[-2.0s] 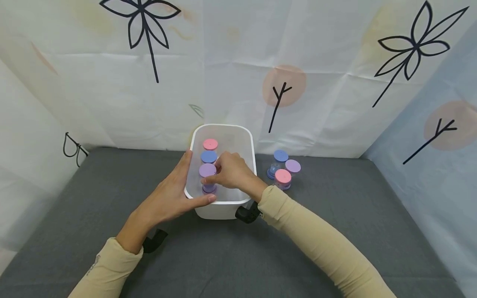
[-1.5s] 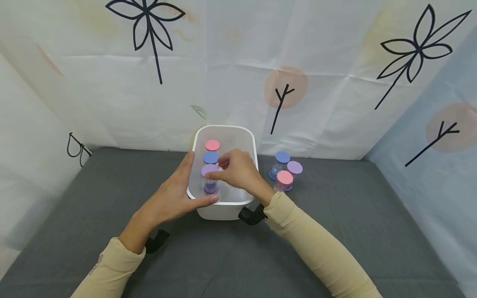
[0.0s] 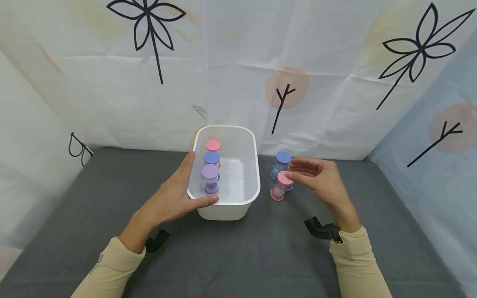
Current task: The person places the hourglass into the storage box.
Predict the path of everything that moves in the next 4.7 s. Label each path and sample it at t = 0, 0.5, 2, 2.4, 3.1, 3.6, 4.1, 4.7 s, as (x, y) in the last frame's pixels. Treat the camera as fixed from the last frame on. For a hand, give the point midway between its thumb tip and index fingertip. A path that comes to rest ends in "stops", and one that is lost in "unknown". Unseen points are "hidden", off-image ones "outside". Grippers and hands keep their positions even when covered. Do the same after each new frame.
pink hourglass: (281, 186) (281, 186) (275, 182) (275, 181) (293, 165) (276, 169) (235, 172) (217, 184)
right hand: (289, 169) (292, 178) (271, 179) (273, 176) (296, 157) (279, 162) (231, 163) (205, 181)

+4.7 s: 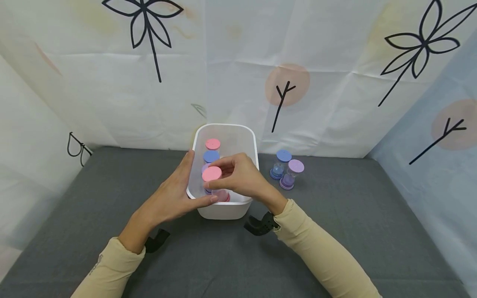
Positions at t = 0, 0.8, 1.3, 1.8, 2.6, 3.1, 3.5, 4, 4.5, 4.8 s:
right hand: (204, 180) (208, 194) (209, 198) (211, 198) (215, 195) (210, 185) (215, 170) (247, 164) (265, 158) (286, 150)

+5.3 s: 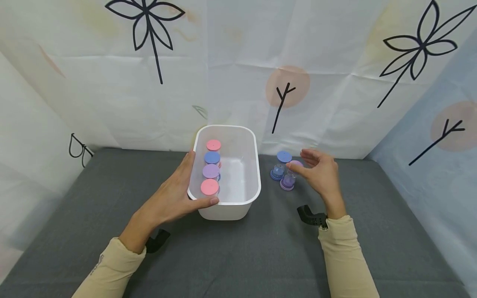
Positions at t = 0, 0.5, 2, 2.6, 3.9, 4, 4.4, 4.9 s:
purple hourglass: (291, 176) (292, 175) (281, 160) (239, 177) (231, 189) stops
right hand: (295, 158) (293, 169) (283, 154) (237, 173) (221, 192) stops

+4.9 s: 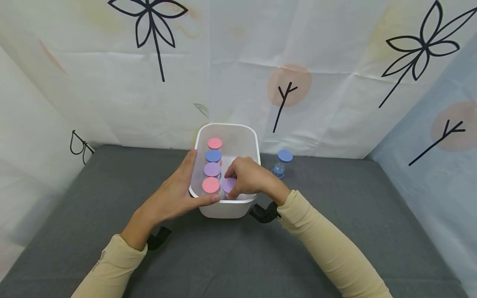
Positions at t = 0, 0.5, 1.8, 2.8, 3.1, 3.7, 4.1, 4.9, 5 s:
blue hourglass: (282, 164) (282, 164) (282, 164) (282, 164) (282, 164) (286, 160) (293, 150) (262, 147) (254, 149)
right hand: (225, 192) (223, 185) (267, 156) (285, 154) (283, 155) (287, 150) (297, 142) (261, 137) (251, 140)

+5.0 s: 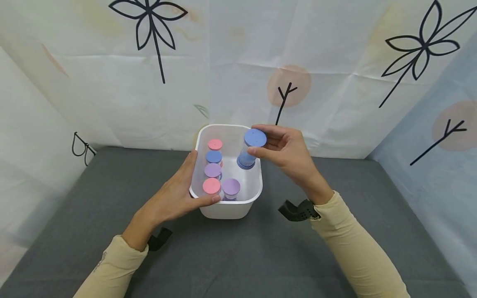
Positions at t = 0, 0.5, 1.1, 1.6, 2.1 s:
blue hourglass: (250, 149) (237, 164) (238, 170) (238, 172) (235, 174)
right hand: (250, 141) (230, 157) (230, 165) (231, 169) (229, 173)

